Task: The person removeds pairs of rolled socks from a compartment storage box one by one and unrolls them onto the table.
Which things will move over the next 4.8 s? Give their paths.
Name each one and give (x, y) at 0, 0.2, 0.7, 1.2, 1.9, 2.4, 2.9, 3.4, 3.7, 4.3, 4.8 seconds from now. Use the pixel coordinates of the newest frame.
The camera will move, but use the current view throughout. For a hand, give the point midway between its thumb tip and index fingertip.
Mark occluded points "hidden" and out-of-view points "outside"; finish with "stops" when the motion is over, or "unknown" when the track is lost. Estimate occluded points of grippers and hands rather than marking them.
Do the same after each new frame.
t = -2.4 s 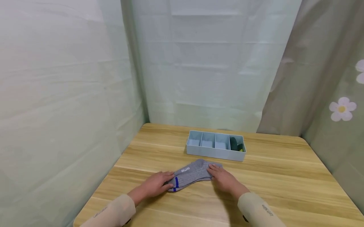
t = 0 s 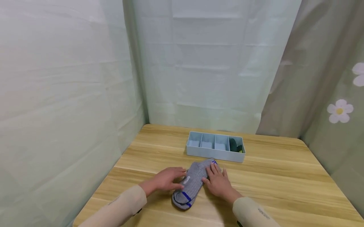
gray sock with blue toe stripe: (186, 206) (185, 207) (187, 208) (186, 212) (188, 214) (195, 214) (194, 215) (191, 212) stops
right hand: (199, 174) (199, 175) (197, 176) (195, 176) (189, 186) (189, 186) (191, 181) (195, 179) stops

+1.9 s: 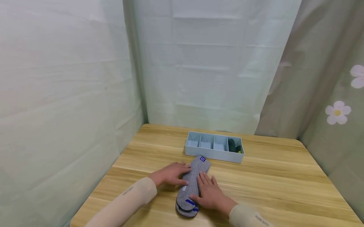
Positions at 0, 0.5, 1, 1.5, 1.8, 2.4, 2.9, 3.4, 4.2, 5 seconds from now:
right hand: (188, 186) (187, 186) (190, 181) (194, 179) stops

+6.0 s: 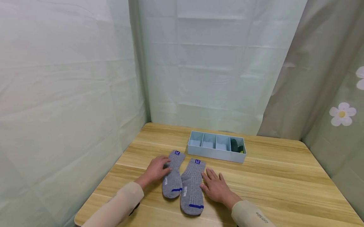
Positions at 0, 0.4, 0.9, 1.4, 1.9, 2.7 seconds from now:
gray sock with blue toe stripe: (172, 174) (171, 176) (169, 179) (169, 180) stops
left hand: (164, 166) (168, 179) (167, 186) (168, 188) (173, 176) (185, 157)

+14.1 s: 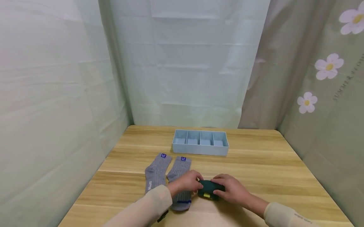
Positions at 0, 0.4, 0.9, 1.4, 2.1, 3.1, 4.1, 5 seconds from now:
left hand: (197, 188) (197, 185) (202, 188) (201, 186) (200, 184) (201, 181) (197, 187) (199, 192)
right hand: (206, 187) (206, 188) (205, 187) (207, 188) (207, 184) (206, 182) stops

